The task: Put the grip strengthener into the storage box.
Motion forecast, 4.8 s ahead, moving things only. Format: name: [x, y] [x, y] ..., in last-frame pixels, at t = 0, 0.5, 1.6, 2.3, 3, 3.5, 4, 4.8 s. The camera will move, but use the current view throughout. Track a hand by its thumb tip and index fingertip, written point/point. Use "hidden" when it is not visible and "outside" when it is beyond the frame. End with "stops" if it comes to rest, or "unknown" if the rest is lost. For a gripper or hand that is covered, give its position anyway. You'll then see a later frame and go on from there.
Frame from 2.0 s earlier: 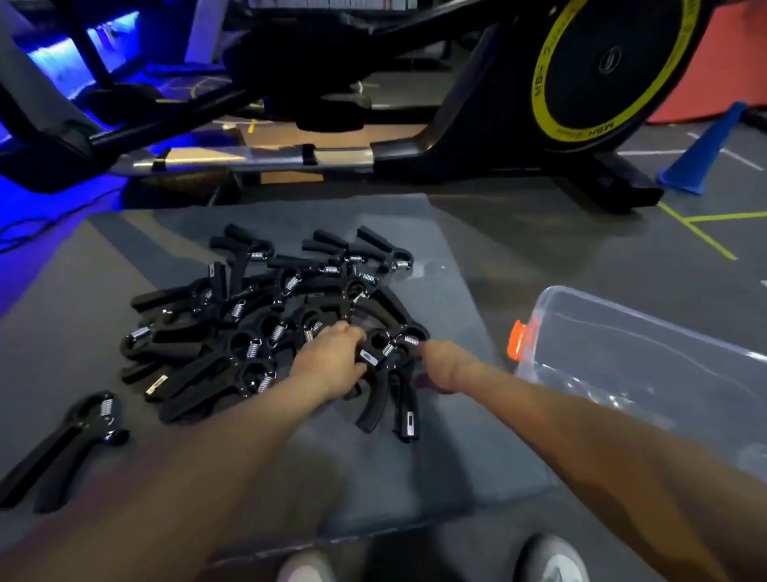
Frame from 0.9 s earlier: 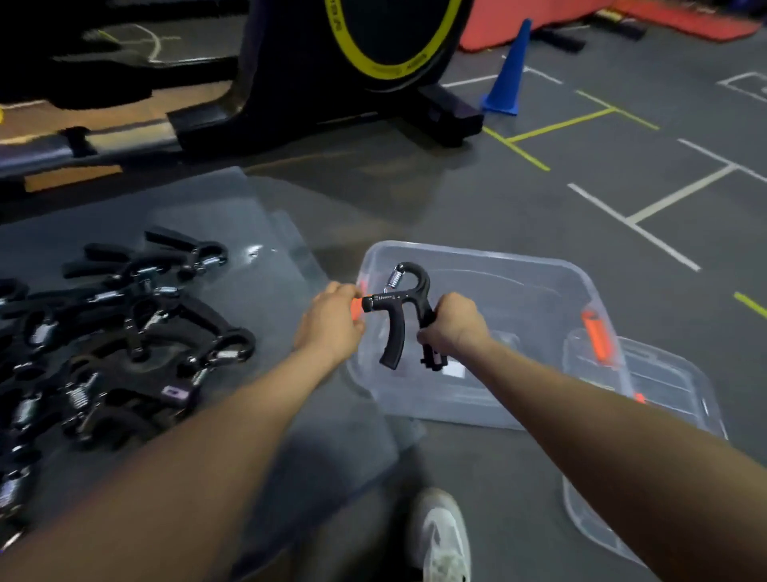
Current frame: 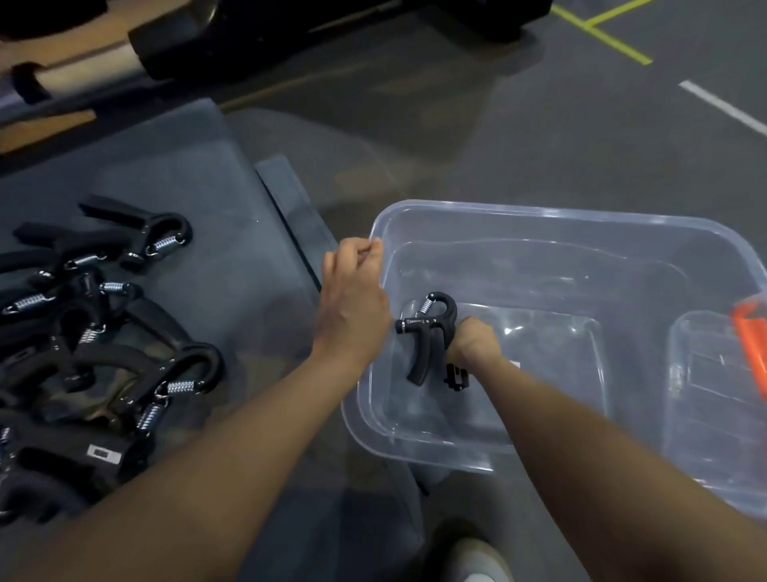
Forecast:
black grip strengthener: [162, 358] [162, 358] [166, 356] [80, 307] [391, 212] [458, 324] [433, 335] [404, 354]
left hand: [362, 283]/[374, 231] [363, 280]/[360, 242] [78, 394]/[81, 354] [111, 339]/[102, 308] [383, 230]/[392, 238] [372, 295]/[372, 253] [367, 283]/[373, 259] [245, 315]/[251, 288]
right hand: [454, 343]/[459, 344] [415, 304]/[421, 274] [204, 352]/[210, 342] [153, 262]/[139, 281] [430, 304]/[430, 282] [472, 362]/[488, 363] [445, 360]/[452, 363] [342, 255]/[349, 243]

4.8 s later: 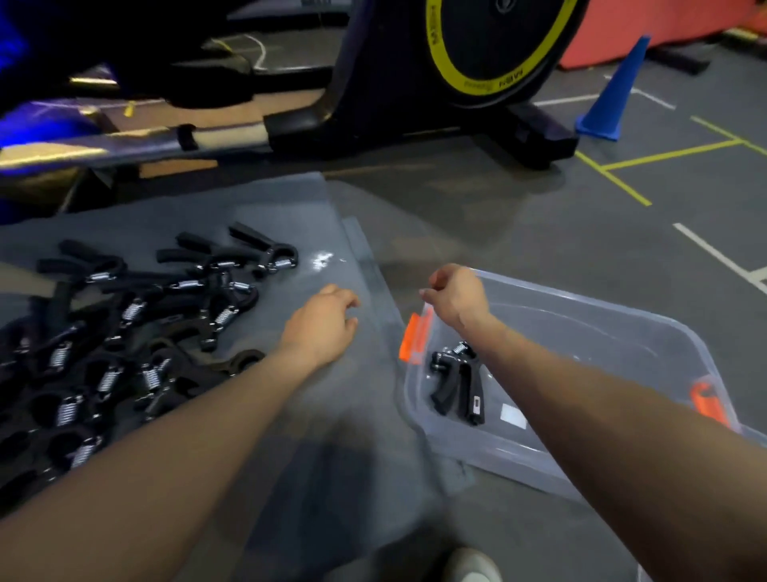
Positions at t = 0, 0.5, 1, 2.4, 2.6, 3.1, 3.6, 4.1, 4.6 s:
black grip strengthener: [177, 379] [177, 379] [172, 394] [477, 359] [463, 368] [463, 371] [457, 371] stops
black grip strengthener: [240, 364] [240, 364] [240, 364] [240, 364] [240, 364] [240, 364] [240, 364] [240, 364] [235, 382]
left hand: [354, 317]/[356, 302] [178, 369]/[181, 338] [133, 392]/[137, 358] [427, 334]/[438, 301] [429, 336]/[440, 302] [432, 338]/[440, 302] [360, 343]/[365, 316] [189, 388]/[194, 352] [223, 397]/[226, 355]
right hand: [421, 292]/[425, 286] [227, 373]/[242, 345] [221, 396]/[233, 369] [494, 381]/[496, 388] [479, 384]/[478, 392] [480, 391]/[481, 385] [430, 299]/[435, 291] [247, 357]/[261, 336] [274, 353]/[287, 336]

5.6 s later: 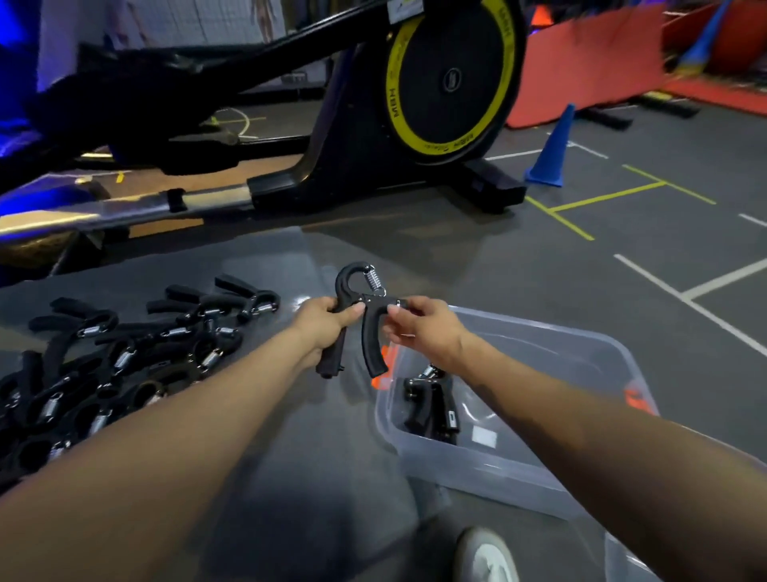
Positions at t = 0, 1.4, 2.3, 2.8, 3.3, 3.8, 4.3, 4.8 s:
black grip strengthener: [356, 314] [444, 350] [431, 390] stops
black grip strengthener: [21, 478] [21, 478] [21, 478] [21, 478] [21, 478] [21, 478] [46, 468] [58, 456]
left hand: [363, 305]/[361, 309] [404, 351]/[400, 331] [394, 358]/[401, 328] [389, 364]/[401, 334] [384, 363]/[382, 335] [155, 423]/[147, 394] [15, 475]/outside [14, 472]/[5, 450]
right hand: [388, 311]/[383, 310] [450, 377]/[465, 380] [445, 412]/[452, 412] [451, 420]/[454, 417] [427, 361]/[433, 350] [227, 382]/[244, 360] [113, 433]/[134, 409] [106, 425]/[122, 407]

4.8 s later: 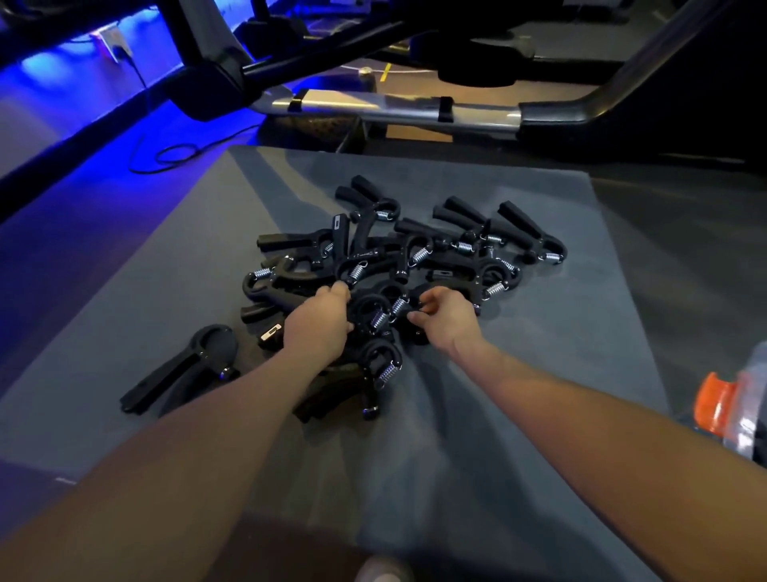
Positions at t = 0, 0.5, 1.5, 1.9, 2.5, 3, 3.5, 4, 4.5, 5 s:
black grip strengthener: [357, 318] [423, 257] outside outside outside outside stops
black grip strengthener: [355, 380] [355, 380] [355, 380] [355, 380] [355, 380] [355, 380] [355, 380] [355, 380] [348, 391] [420, 382]
left hand: [345, 320]/[341, 297] [420, 250]/[400, 238] outside outside [766, 410]/[763, 367] [766, 414]/[763, 368] [591, 342]/[583, 303] [346, 396]/[337, 359] [337, 406]/[325, 358] [414, 397]/[384, 381]
right hand: [409, 313]/[419, 301] [445, 295]/[455, 282] outside outside outside outside [647, 322]/[652, 308] [421, 363]/[428, 351] [398, 372]/[408, 359] [480, 357]/[486, 346]

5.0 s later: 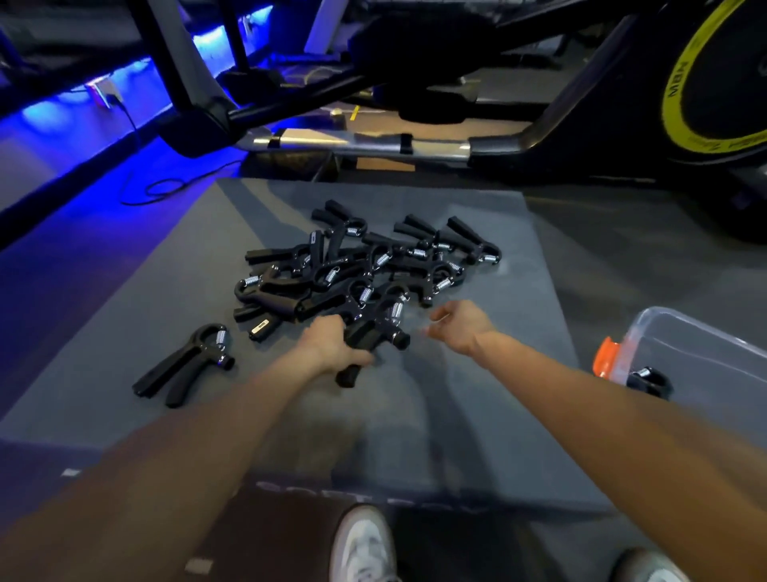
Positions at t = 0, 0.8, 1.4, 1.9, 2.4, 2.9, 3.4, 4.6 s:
black grip strengthener: [373, 334] [692, 284] [754, 363] [711, 381] [708, 380] [701, 359] stops
black grip strengthener: [473, 245] [473, 245] [473, 245] [473, 245] [473, 245] [473, 245] [473, 245] [584, 238]
left hand: [374, 358]/[351, 349] [634, 292]/[640, 300] [645, 357]/[638, 337] [626, 366]/[629, 339] [631, 372]/[627, 335] [632, 353]/[624, 331] [470, 280]/[462, 263] [588, 218]/[580, 219]
right hand: [424, 327]/[430, 321] [665, 325]/[680, 318] [711, 401]/[735, 404] [674, 407]/[689, 407] [674, 413]/[690, 414] [684, 371]/[677, 372] [519, 278]/[525, 268] [591, 267]/[609, 253]

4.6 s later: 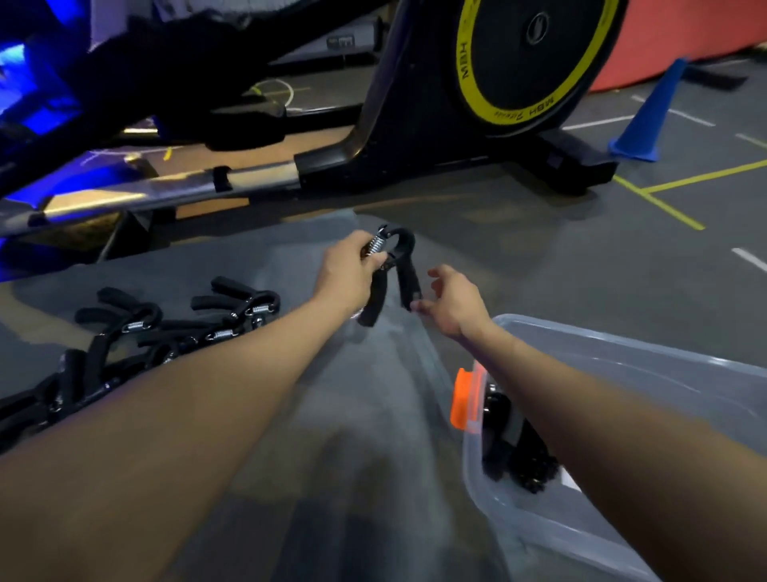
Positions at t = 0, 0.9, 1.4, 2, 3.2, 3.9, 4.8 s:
black grip strengthener: [391, 271] [542, 415] [527, 403] [522, 405] [505, 393] stops
black grip strengthener: hidden hidden hidden hidden [143, 434] [193, 408] [533, 365]
left hand: [382, 250]/[378, 251] [482, 397]/[473, 371] [481, 394]/[479, 374] [483, 392]/[477, 373] [110, 505]/[87, 459] [147, 454]/[142, 440] [523, 387]/[515, 370]
right hand: [408, 304]/[427, 276] [564, 425]/[577, 431] [548, 416]/[558, 420] [551, 412]/[556, 415] [175, 427]/[192, 396] [205, 419]/[213, 401] [574, 426]/[568, 415]

